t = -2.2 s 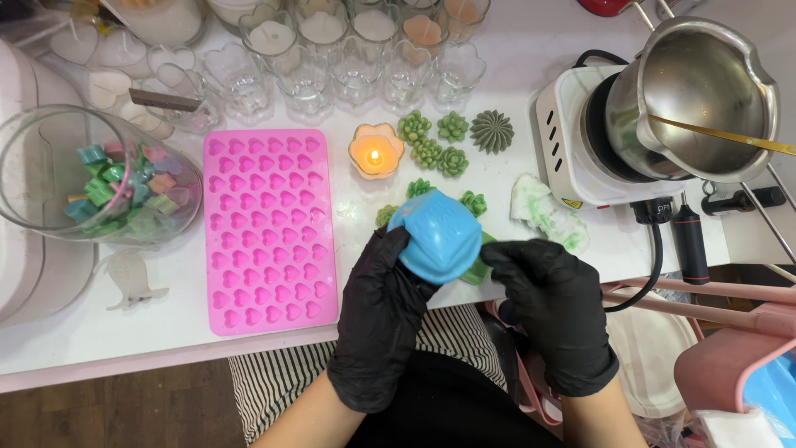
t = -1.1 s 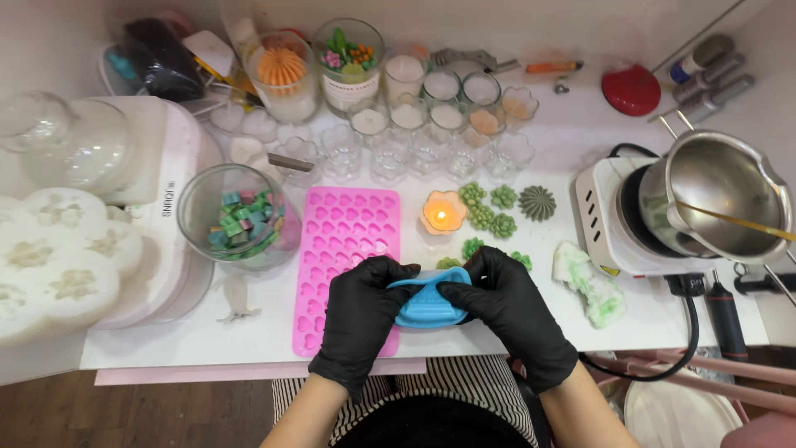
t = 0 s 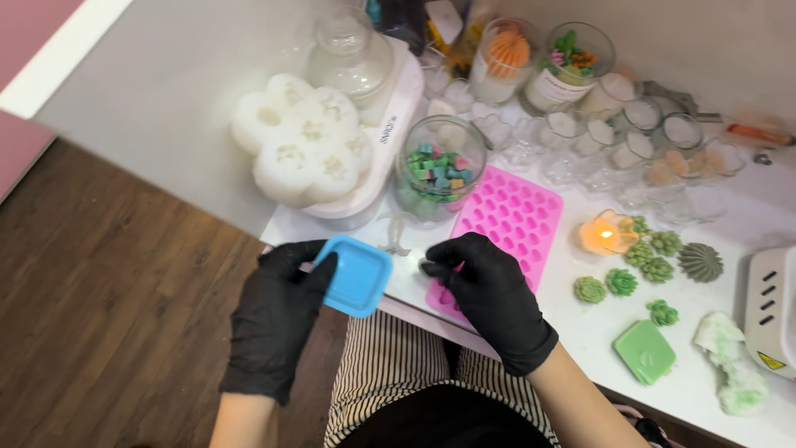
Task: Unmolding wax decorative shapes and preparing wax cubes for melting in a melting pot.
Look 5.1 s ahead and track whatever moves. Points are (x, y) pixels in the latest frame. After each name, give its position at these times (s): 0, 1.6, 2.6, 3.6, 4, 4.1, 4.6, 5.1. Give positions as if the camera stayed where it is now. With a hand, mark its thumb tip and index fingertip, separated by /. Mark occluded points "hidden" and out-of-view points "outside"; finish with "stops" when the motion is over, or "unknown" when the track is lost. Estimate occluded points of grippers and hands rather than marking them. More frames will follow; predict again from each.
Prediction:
blue square silicone mold: (352, 275) hidden (412, 229) hidden hidden hidden hidden hidden
lit candle in flower-shaped glass: (607, 233) (607, 233) (600, 214) (643, 211) (643, 211) (643, 211) hidden hidden
right hand: (430, 278)/(435, 252) outside (690, 375)/(701, 355) outside outside outside outside outside

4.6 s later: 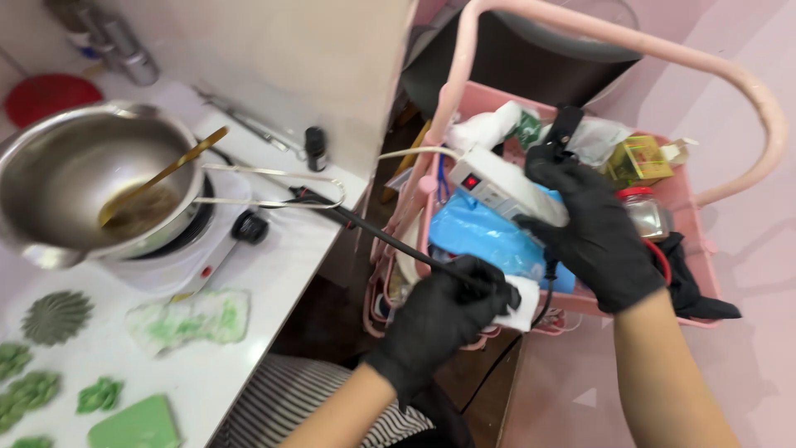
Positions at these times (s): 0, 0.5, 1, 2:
black power cord with plug: (404, 248) (402, 171) (403, 198) (385, 207)
left hand: (508, 306)/(500, 292) (503, 180)/(494, 172) (501, 179)/(491, 173) (487, 174)/(493, 168)
right hand: (522, 213)/(532, 169) (520, 192)/(521, 153) (514, 183)/(509, 161) (513, 205)/(509, 187)

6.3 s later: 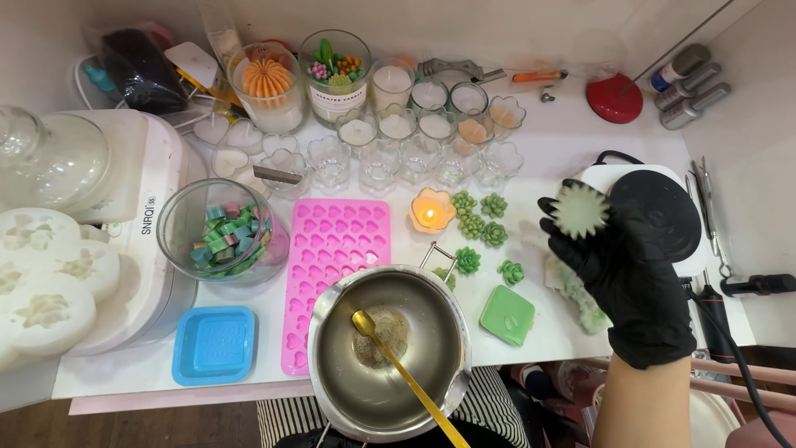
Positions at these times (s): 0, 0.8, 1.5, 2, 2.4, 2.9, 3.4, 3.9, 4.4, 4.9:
steel melting pot: hidden (328, 342) (290, 420) stops
long gold spoon: hidden (372, 366) (341, 440) stops
gray-green ribbed wax cactus: (580, 210) (344, 345) stops
glass jar of colored wax cubes: (224, 234) (224, 234) (258, 229) (305, 337) (287, 360) (282, 349) (244, 343) (235, 321) (247, 336) (256, 309)
right hand: (615, 204)/(569, 193) (312, 281)/(278, 253) (360, 255)/(303, 249) (358, 350)/(286, 315) (356, 324)/(324, 324) (340, 336)/(294, 323) (366, 294)/(351, 249) (293, 312)/(247, 286) (262, 365)/(205, 368) (275, 296)/(257, 302)

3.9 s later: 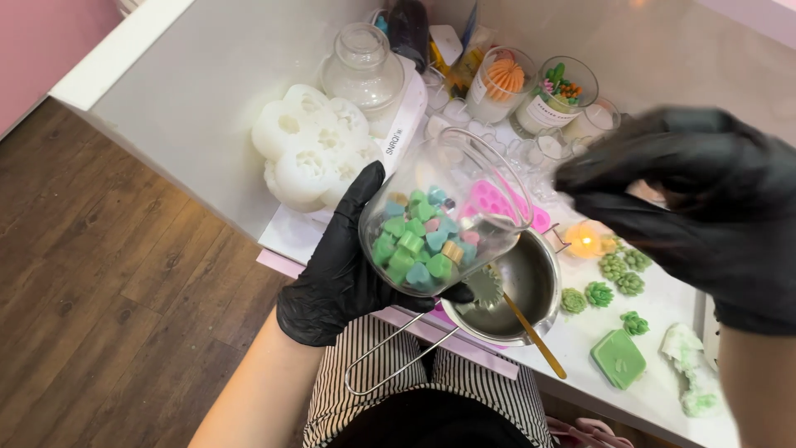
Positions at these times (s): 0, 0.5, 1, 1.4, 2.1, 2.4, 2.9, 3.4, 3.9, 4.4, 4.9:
glass jar of colored wax cubes: (442, 218) (459, 229) (466, 216) (465, 213) (436, 213) (444, 207) (482, 201) (490, 199) (448, 196) (483, 210) (513, 222)
left hand: (375, 164)/(447, 191) (389, 173)/(454, 214) (398, 162)/(466, 202) (396, 163)/(466, 198) (371, 163)/(441, 189) (377, 166)/(436, 184) (426, 136)/(473, 184) (443, 133)/(476, 184) (390, 142)/(452, 167) (459, 262)/(446, 140) (471, 330)/(464, 149)
right hand: (576, 212)/(565, 176) (493, 247)/(457, 227) (486, 213)/(463, 212) (499, 198)/(480, 185) (604, 219)/(587, 192) (571, 259)/(543, 238) (551, 212)/(538, 208) (499, 231)/(465, 201) (579, 227)/(569, 195) (585, 252)/(576, 212) (563, 241)/(555, 204)

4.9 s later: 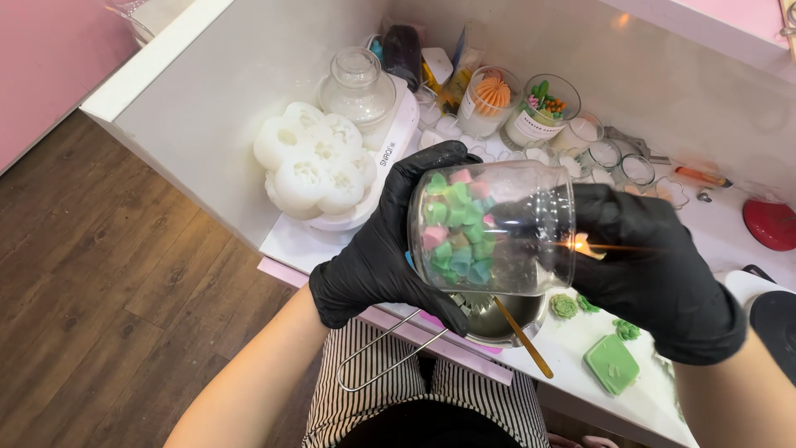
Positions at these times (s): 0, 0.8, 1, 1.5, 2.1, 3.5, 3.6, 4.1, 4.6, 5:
glass jar of colored wax cubes: (491, 228) (468, 225) (495, 244) (490, 250) (493, 220) (487, 244) (488, 243) (473, 243) (471, 247) (466, 247)
left hand: (455, 329)/(445, 161) (469, 284)/(414, 181) (476, 295)/(438, 200) (475, 306)/(426, 206) (423, 168)/(483, 194) (424, 183)/(466, 193) (423, 185)/(465, 197) (408, 188)/(453, 200) (409, 192)/(447, 211) (404, 193)/(442, 207)
right hand: (540, 246)/(530, 210) (545, 242)/(540, 201) (532, 262)/(515, 225) (606, 279)/(587, 265) (504, 218)/(459, 192) (529, 211)/(501, 216) (534, 205)/(507, 216) (522, 225)/(491, 218) (492, 224)/(455, 223) (510, 208)/(475, 219)

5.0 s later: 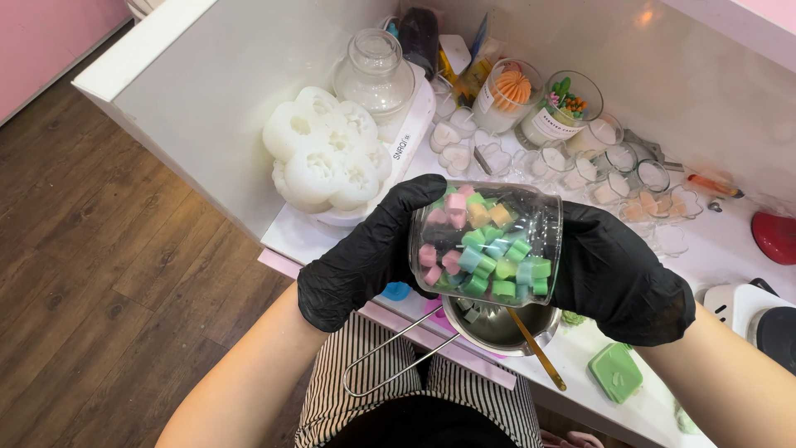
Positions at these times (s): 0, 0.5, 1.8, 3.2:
steel melting pot: (501, 320) (501, 320) (501, 320) (515, 261)
long gold spoon: (530, 341) (530, 341) (530, 341) (565, 257)
gray-green ribbed wax cactus: hidden hidden (502, 309) (496, 260)
glass jar of colored wax cubes: (485, 243) (481, 238) (455, 176) (452, 166)
left hand: (434, 183)/(470, 200) (428, 183)/(460, 199) (406, 297)/(423, 245) (419, 327)/(430, 284)
right hand: (541, 206)/(500, 215) (523, 224)/(482, 211) (488, 199)/(480, 173) (577, 323)/(578, 299)

